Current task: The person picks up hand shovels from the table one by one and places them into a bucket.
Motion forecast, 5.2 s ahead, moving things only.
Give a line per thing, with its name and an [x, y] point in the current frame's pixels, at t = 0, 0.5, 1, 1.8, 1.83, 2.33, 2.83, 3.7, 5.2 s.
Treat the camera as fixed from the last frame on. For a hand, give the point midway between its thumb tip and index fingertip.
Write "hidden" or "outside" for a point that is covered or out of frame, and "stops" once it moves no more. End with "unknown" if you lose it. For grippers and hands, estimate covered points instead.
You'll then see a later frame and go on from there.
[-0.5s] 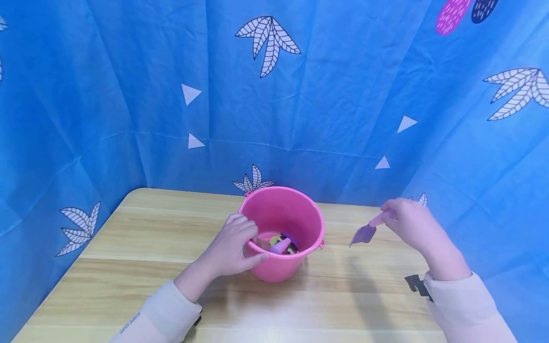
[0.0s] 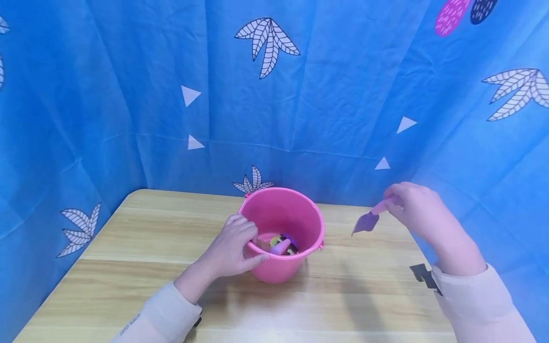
purple hand shovel with pink handle: [375, 212] [372, 204] [367, 194] [340, 184] [338, 184] [319, 193] [310, 202] [298, 214] [290, 224]
right hand: [384, 204] [382, 195] [376, 186] [349, 175] [347, 175] [330, 182] [317, 194] [301, 206] [289, 225]

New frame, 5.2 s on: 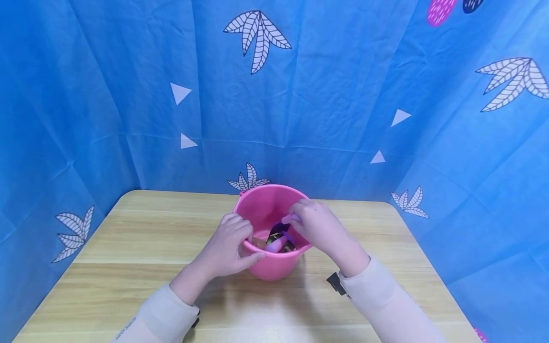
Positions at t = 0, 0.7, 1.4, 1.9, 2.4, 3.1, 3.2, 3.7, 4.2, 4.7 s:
purple hand shovel with pink handle: [285, 222] [283, 220] [283, 223] [283, 226] [283, 228] [284, 232] stops
right hand: [283, 223] [283, 219] [282, 223] [282, 228] [283, 231] [285, 237] [284, 237] [284, 237] [292, 234] [295, 238]

